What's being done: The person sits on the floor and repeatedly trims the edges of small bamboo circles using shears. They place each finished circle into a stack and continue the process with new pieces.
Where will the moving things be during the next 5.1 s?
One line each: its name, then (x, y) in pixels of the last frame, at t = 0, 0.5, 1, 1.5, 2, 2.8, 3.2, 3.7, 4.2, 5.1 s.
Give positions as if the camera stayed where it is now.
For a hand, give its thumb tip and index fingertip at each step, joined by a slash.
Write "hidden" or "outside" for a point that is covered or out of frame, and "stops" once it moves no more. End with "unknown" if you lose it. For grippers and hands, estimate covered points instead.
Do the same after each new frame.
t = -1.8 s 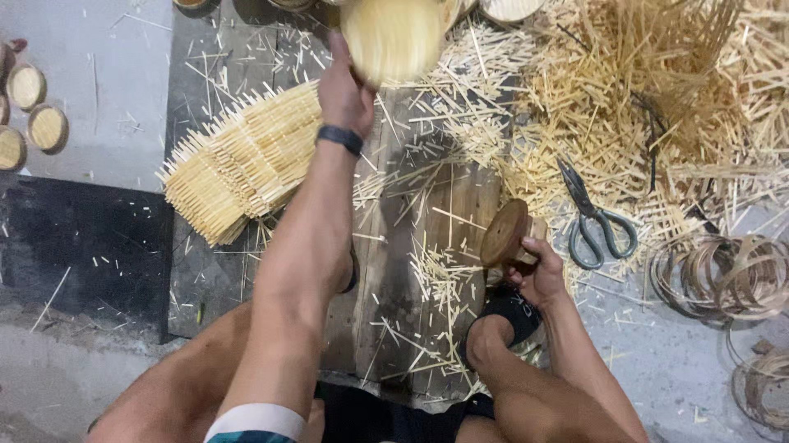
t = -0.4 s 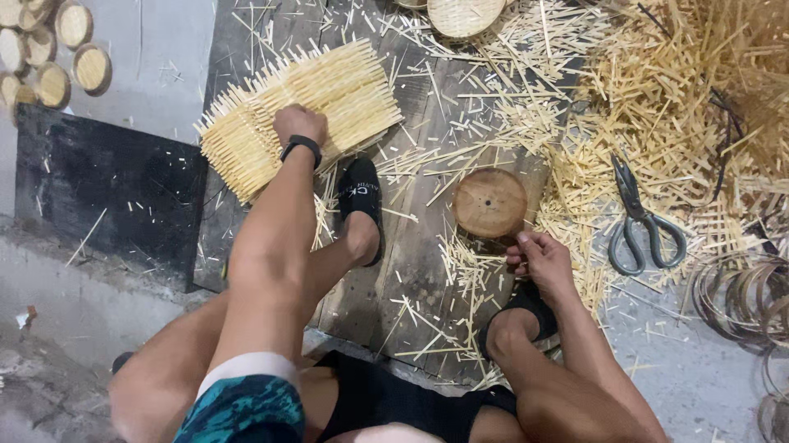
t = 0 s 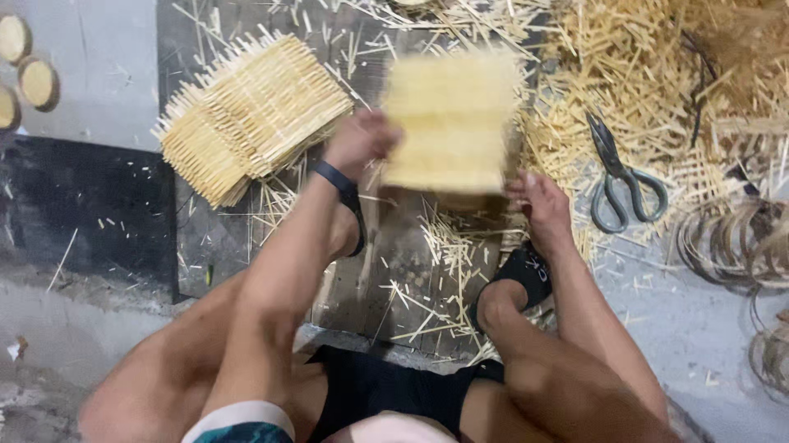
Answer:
woven bamboo mat: (449, 121) (468, 177) (456, 190) (455, 199) stops
thin bamboo ring: hidden hidden hidden hidden hidden (543, 329) (506, 279) (465, 223) (454, 207) (452, 186)
left hand: (392, 133)/(387, 118) (428, 182)/(421, 174) (405, 186)/(390, 166) (380, 160)/(371, 146) (431, 186)/(426, 168) (496, 228)/(504, 263) (412, 167)/(443, 235) (406, 143)/(426, 167) (427, 136)/(422, 156) (415, 178)/(410, 170)
right hand: (527, 179)/(516, 183) (495, 194)/(501, 189) (702, 247)/(722, 248) (758, 300)/(756, 298) (783, 292)/outside (529, 275)/(521, 261) (424, 256)/(441, 240) (564, 179)/(519, 191) (514, 179)/(503, 202) (489, 183)/(498, 177)

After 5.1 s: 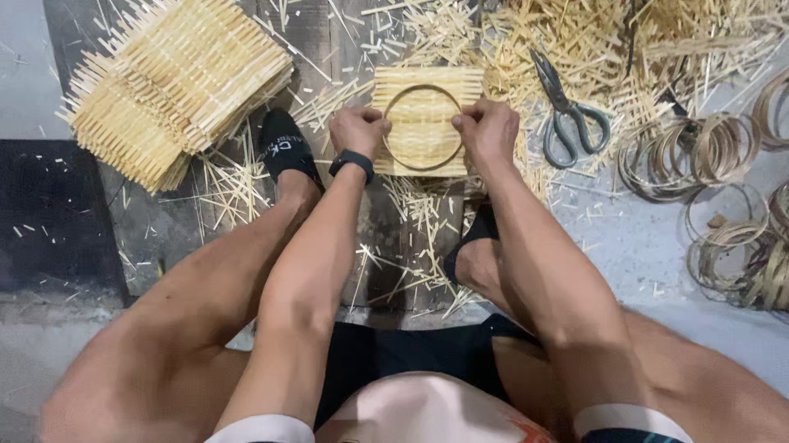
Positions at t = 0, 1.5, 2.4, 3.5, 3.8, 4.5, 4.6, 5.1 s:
round wooden mold with block handle: hidden hidden hidden hidden (442, 128) (447, 108) (445, 112) (438, 111)
woven bamboo mat: (425, 122) (428, 113) (423, 111) (450, 82) (442, 125) (448, 106) (446, 108) (439, 109)
large metal shears: (563, 107) (563, 107) (563, 107) (563, 107) (567, 101) (548, 120) (547, 124) (539, 122)
left hand: (385, 124)/(379, 116) (416, 89)/(414, 80) (420, 58)/(413, 70) (438, 101)/(437, 76) (437, 155)/(434, 131) (457, 135)/(451, 89) (456, 136)/(438, 95) (448, 140)/(446, 107)
right hand: (459, 119)/(467, 112) (408, 159)/(407, 177) (443, 83)/(458, 104) (660, 106)/(678, 97) (575, 141)/(597, 123) (531, 143)/(538, 151) (519, 138)/(520, 149) (515, 138)/(520, 155)

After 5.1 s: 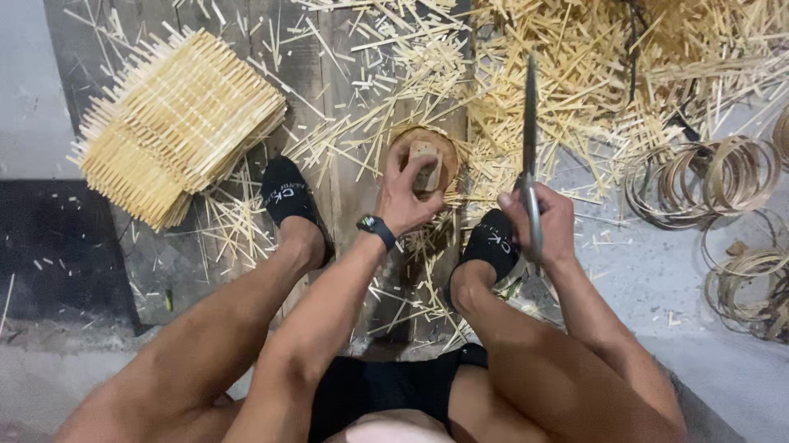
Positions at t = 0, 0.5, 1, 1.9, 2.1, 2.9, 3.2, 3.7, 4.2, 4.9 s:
round wooden mold with block handle: (423, 162) (423, 157) (436, 165) (436, 153) (432, 154) (430, 158) (431, 157) (432, 161) (432, 159) (437, 184)
woven bamboo mat: (424, 160) (423, 154) (436, 162) (434, 150) (432, 150) (430, 155) (431, 155) (432, 159) (432, 157) (438, 171)
large metal shears: (530, 172) (516, 180) (517, 171) (499, 146) (503, 151) (499, 156) (496, 155) (495, 154) (486, 149) (542, 140)
left hand: (435, 191)/(431, 159) (428, 187)/(421, 145) (436, 191)/(451, 151) (448, 177)/(433, 126) (444, 182)/(439, 130) (448, 187)/(450, 147) (449, 186)/(436, 139) (452, 179)/(427, 138) (439, 188)/(444, 138) (425, 143)/(425, 135)
right hand: (501, 197)/(508, 212) (495, 200)/(516, 206) (519, 187)/(544, 173) (521, 168)/(538, 156) (516, 172)/(540, 154) (508, 175)/(535, 164) (518, 170)/(532, 159) (511, 173)/(533, 156) (509, 172)/(527, 159) (477, 172)/(479, 162)

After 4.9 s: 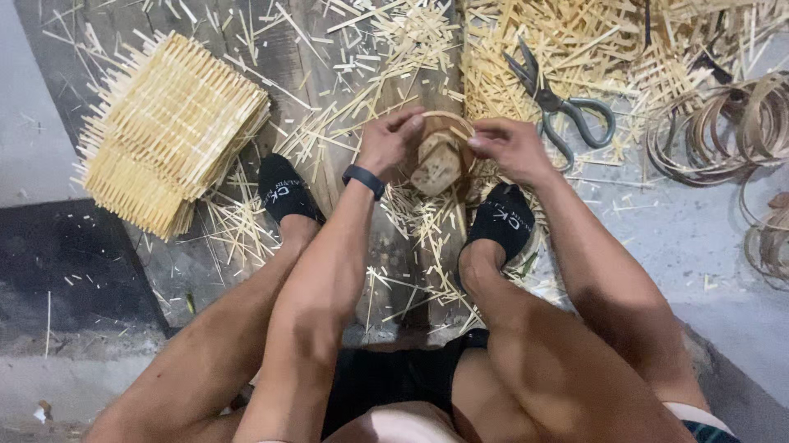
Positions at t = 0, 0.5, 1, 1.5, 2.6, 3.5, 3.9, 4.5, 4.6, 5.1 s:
round wooden mold with block handle: (438, 160) (435, 150) (429, 148) (441, 150) (412, 135) hidden hidden hidden hidden hidden
woven bamboo mat: (438, 145) (435, 156) (429, 149) (431, 129) outside hidden hidden hidden hidden hidden
thin bamboo ring: (438, 138) (435, 156) (428, 150) hidden hidden hidden hidden hidden hidden hidden
woven bamboo mat: (182, 113) (182, 113) (182, 113) (182, 113) (166, 101) (412, 139) (414, 142) (403, 153) (404, 157) (396, 156)
left hand: (419, 118)/(419, 109) (403, 140)/(407, 139) (401, 154)/(408, 159) (409, 102)/(414, 106) (264, 100)/(239, 70) (417, 197)/(413, 169) (377, 150)/(357, 126) (389, 183)/(398, 154) (392, 186)/(401, 154) (417, 170)/(423, 141)
right hand: (479, 142)/(481, 131) (468, 157)/(470, 163) (461, 157)/(464, 165) (452, 144)/(444, 144) (442, 142)/(438, 146) (448, 147)/(460, 147) (446, 148)/(459, 148) (591, 141)/(604, 135) (681, 157)/(705, 155) (751, 176)/(762, 171)

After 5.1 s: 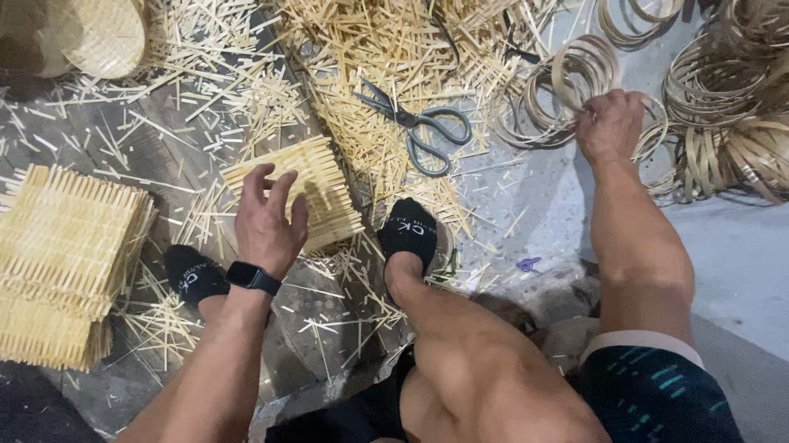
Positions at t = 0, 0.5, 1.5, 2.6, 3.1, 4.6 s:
woven bamboo mat: (296, 197) (296, 197) (296, 197) (296, 197) (296, 197) (303, 179)
thin bamboo ring: (631, 127) (366, 168) (209, 187) (294, 196) (292, 199) (299, 191)
left hand: (300, 200)/(292, 173) (329, 159)/(326, 134) (124, 168)/(153, 180) (258, 210)/(250, 203) (254, 206)/(245, 202) (277, 159)/(277, 155)
right hand: (582, 115)/(588, 108) (387, 132)/(361, 105) (225, 124)/(237, 153) (328, 178)/(330, 166) (326, 182)/(325, 172) (311, 223)/(322, 242)

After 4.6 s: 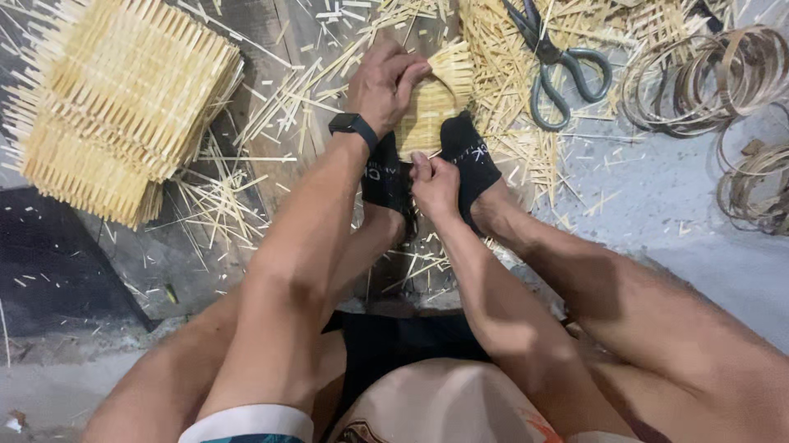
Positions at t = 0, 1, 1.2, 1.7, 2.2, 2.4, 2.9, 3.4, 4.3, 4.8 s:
large metal shears: (552, 58) (552, 58) (552, 58) (563, 71) (533, 131) (516, 118) (534, 91) (522, 75) (504, 69) (512, 64)
woven bamboo mat: (432, 101) (427, 120) (433, 91) (437, 85) (431, 83) (429, 85) (441, 85) (442, 88) (440, 86) (428, 76)
left hand: (422, 70)/(420, 65) (427, 97)/(419, 75) (422, 135)/(425, 129) (451, 103)/(424, 54) (446, 111)/(414, 70) (442, 113)/(410, 76) (444, 118)/(423, 66) (430, 119)/(439, 62) (449, 125)/(448, 57) (444, 121)/(463, 76)
right hand: (415, 151)/(416, 174) (572, 64)/(593, 43) (631, 108)/(654, 73) (556, 114)/(568, 84) (492, 132)/(496, 148) (494, 138)/(506, 156) (530, 108)/(557, 92) (525, 100)/(553, 75) (525, 86)/(552, 66) (525, 86)/(552, 70)

